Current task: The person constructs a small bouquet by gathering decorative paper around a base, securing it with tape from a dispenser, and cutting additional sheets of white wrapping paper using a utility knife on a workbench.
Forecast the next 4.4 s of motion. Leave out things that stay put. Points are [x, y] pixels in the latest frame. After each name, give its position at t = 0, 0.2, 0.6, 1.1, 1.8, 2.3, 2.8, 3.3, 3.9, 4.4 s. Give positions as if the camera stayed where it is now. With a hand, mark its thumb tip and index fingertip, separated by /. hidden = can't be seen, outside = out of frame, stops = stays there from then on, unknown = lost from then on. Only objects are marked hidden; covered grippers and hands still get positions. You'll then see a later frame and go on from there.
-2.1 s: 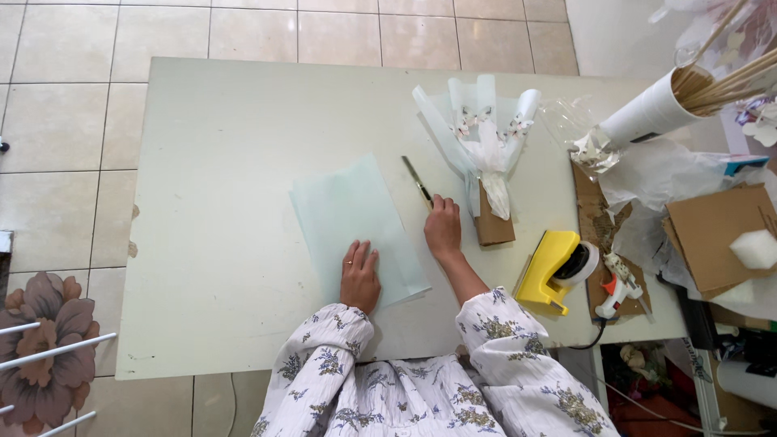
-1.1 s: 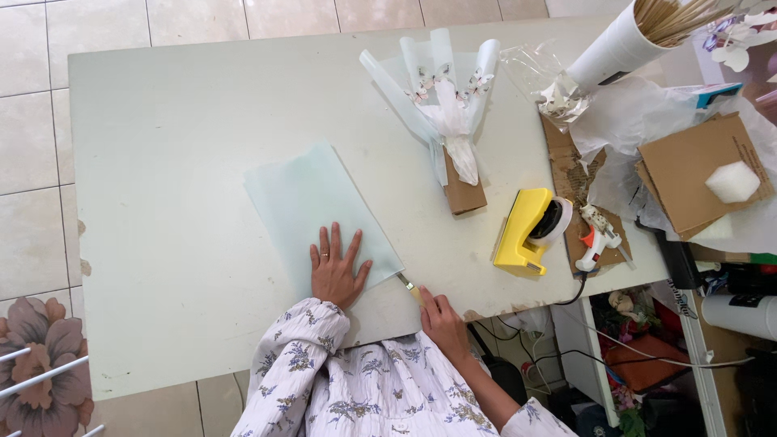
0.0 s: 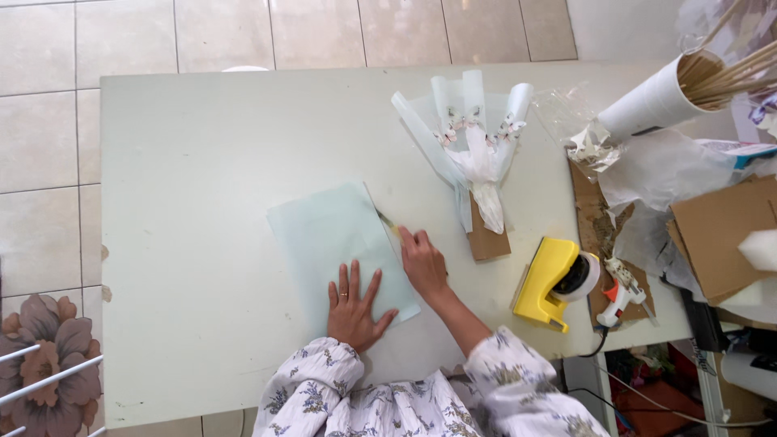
utility knife: [393, 227] [398, 167] [393, 287] [415, 267] [469, 263] [392, 279] [437, 300] [435, 345] [431, 323] [369, 186]
pale blue wrapping paper: [342, 261] [342, 261] [342, 261] [335, 256] [376, 305] [330, 279] stops
left hand: [396, 311]/[380, 271] [393, 308]/[377, 270] [378, 297]/[370, 266] [375, 299]/[370, 269] [343, 288]/[337, 261] [316, 293]/[299, 288] [391, 307]/[385, 279] [405, 310]/[386, 275] stops
right hand: [403, 245]/[400, 229] [391, 188]/[400, 190] [390, 304]/[401, 297] [381, 295]/[401, 290] [450, 277]/[473, 272] [385, 310]/[407, 297] [431, 318]/[446, 322] [439, 358]/[442, 342] [435, 336]/[438, 319] [370, 200]/[372, 181]

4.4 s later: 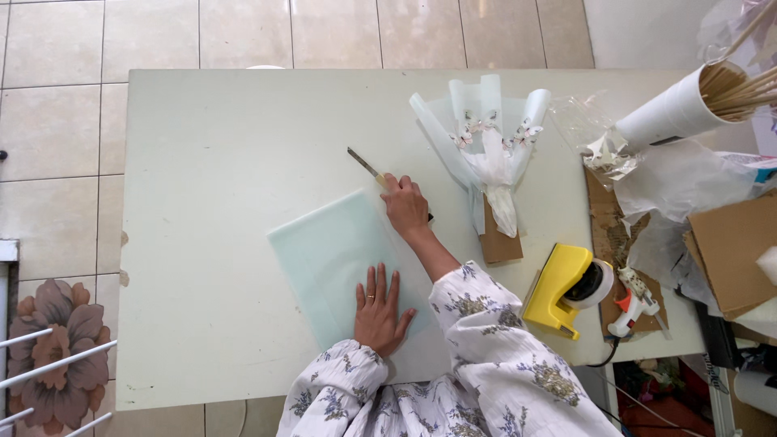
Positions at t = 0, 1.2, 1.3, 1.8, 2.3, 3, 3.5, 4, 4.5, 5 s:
pale blue wrapping paper: [344, 273] [380, 255] [388, 264] [390, 266] [391, 297] [426, 311] [457, 306] [406, 362] [406, 330] [391, 312]
pale blue translucent paper sheet: hidden [286, 278] [283, 275] [267, 278] stops
pale blue translucent paper sheet: hidden hidden hidden hidden hidden [289, 317] [304, 288] stops
left hand: [415, 310]/[397, 273] [270, 294]/[265, 294] [260, 296]/[249, 297] [345, 301]/[326, 300] [361, 321]/[335, 309] [258, 296]/[251, 293] [231, 308]/[181, 303] [353, 329]/[386, 311] [360, 320]/[353, 298] [363, 332]/[390, 320]
right hand: [384, 196]/[386, 178] [440, 269]/[434, 273] [444, 274]/[443, 272] [433, 279]/[423, 278] [405, 329]/[433, 296] [490, 276]/[479, 272] [488, 292]/[496, 273] [408, 376]/[383, 371] [463, 301]/[460, 301] [409, 376]/[392, 373]

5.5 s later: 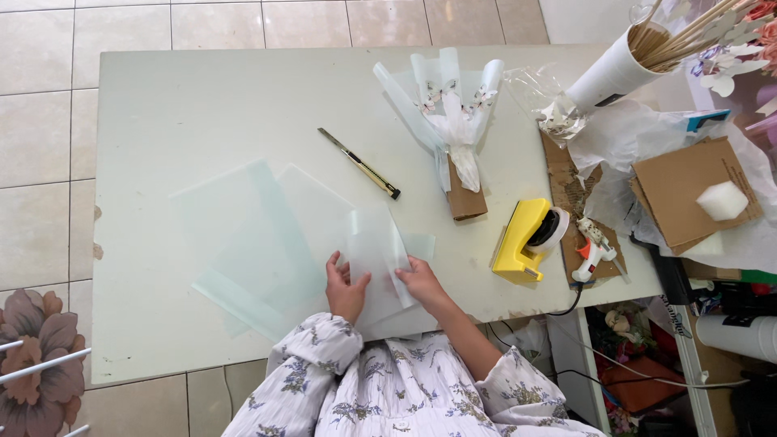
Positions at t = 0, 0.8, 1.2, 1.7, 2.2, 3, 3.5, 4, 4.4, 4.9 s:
small butterfly bouquet with cardboard base: [456, 131] [456, 131] [456, 131] [456, 131] [456, 131] [447, 211] [427, 233] [429, 239] stops
pale blue wrapping paper: [381, 267] [389, 260] [389, 259] [389, 259] [392, 266] [379, 236] [375, 237] [373, 238] [377, 235] [379, 234]
left hand: [371, 276]/[338, 252] [380, 276]/[378, 248] [386, 271]/[372, 238] [386, 273]/[361, 233] [384, 282]/[361, 255] [390, 242]/[360, 245] [408, 260]/[391, 264] [395, 255]/[384, 269] [403, 266]/[381, 257] [407, 265]/[386, 256]
right hand: [390, 271]/[389, 260] [395, 293]/[397, 258] [406, 285]/[397, 258] [394, 285]/[394, 251] [444, 206]/[455, 187] [442, 252]/[445, 240] [428, 271]/[438, 257] [431, 277]/[441, 265] stops

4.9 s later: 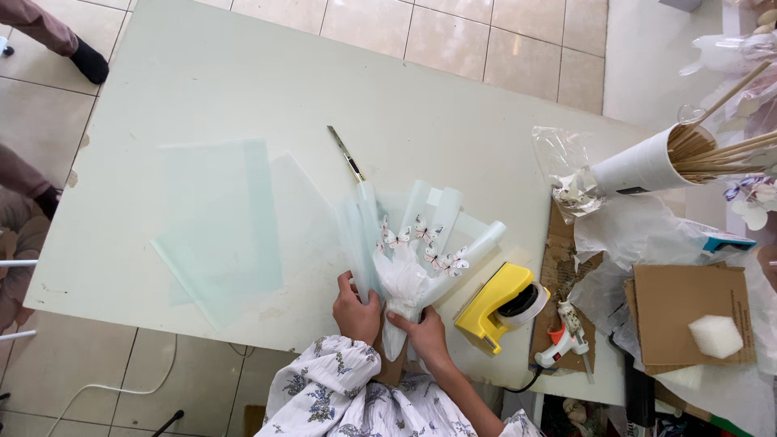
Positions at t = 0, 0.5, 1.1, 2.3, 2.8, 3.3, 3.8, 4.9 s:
small butterfly bouquet with cardboard base: [402, 278] [404, 277] [407, 276] [409, 275] [409, 274] [408, 275] [411, 275] [402, 244]
pale blue wrapping paper: [353, 251] [363, 255] [367, 256] [367, 253] [366, 250] [362, 252] [363, 245] [354, 223]
left hand: [370, 292]/[353, 275] [380, 296]/[369, 292] [376, 310]/[375, 303] [391, 299]/[379, 297] [390, 298]/[384, 295] [388, 298]/[383, 303] [390, 296]/[383, 303] [381, 268]/[375, 273]
right hand: [389, 314]/[408, 301] [390, 313]/[408, 301] [392, 313]/[409, 303] [389, 313]/[416, 313] [390, 313]/[414, 302] [394, 315]/[416, 298] [396, 315]/[416, 298] [390, 282]/[411, 278]

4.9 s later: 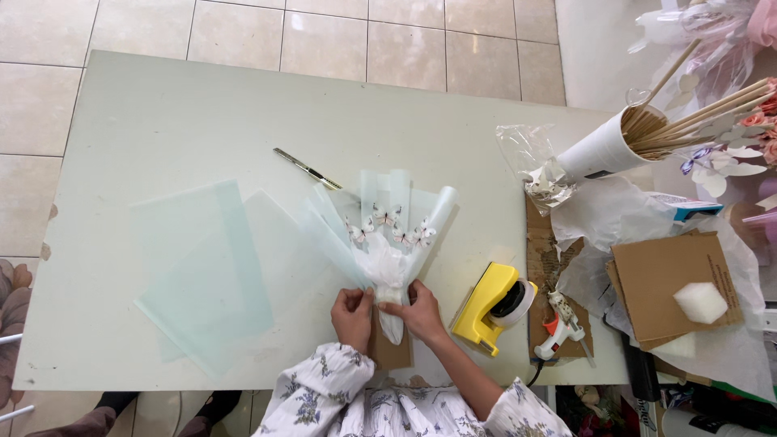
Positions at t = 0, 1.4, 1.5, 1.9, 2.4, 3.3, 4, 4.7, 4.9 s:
small butterfly bouquet with cardboard base: [385, 263] [438, 201] stops
pale blue wrapping paper: [336, 249] [337, 282] [341, 284] [340, 279] [336, 283] [338, 282] [334, 284] [341, 277] [341, 277]
left hand: [370, 289]/[364, 294] [348, 319]/[325, 297] [353, 323]/[330, 302] [342, 304]/[332, 277] [341, 307]/[334, 281] [345, 317]/[341, 280] [343, 317]/[339, 282] [348, 311]/[344, 274] [349, 309]/[344, 273]
right hand: [379, 303]/[400, 294] [373, 273]/[378, 259] [354, 299]/[356, 277] [355, 302]/[351, 272] [349, 305]/[342, 271] [352, 308]/[343, 279] [356, 334]/[360, 330] [509, 336]/[505, 337] [486, 348]/[486, 347]

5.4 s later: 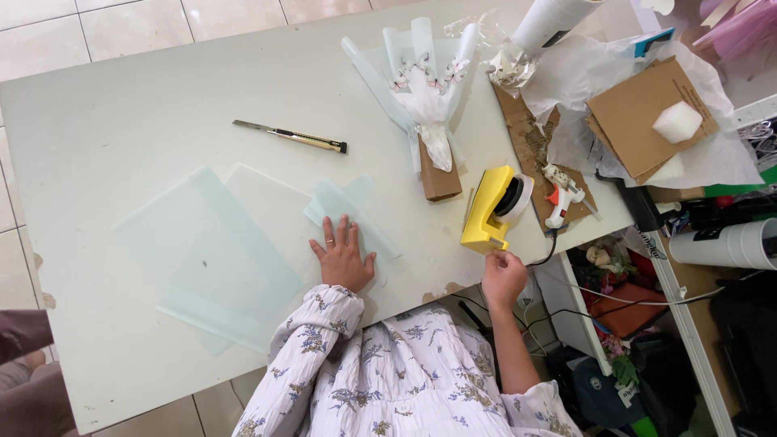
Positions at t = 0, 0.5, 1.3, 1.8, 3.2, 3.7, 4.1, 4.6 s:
small butterfly bouquet with cardboard base: [427, 107] [427, 107] [427, 107] [427, 107] [428, 111] [452, 80] [462, 89] [418, 185]
pale blue wrapping paper: [353, 225] [353, 225] [353, 225] [360, 230] [371, 231] [381, 160] [352, 144] [326, 213]
left hand: [372, 255]/[355, 225] [375, 258]/[365, 228] [377, 259]/[367, 229] [377, 261]/[366, 230] [377, 265]/[356, 252] [376, 180]/[359, 160] [340, 168]/[327, 152] [345, 235]/[319, 234]
right hand: [488, 255]/[490, 255] [406, 273]/[407, 250] [394, 260]/[413, 242] [397, 264]/[414, 256] [421, 145]/[449, 141] [424, 120]/[441, 128] [436, 149]/[448, 149] [405, 232]/[411, 226]

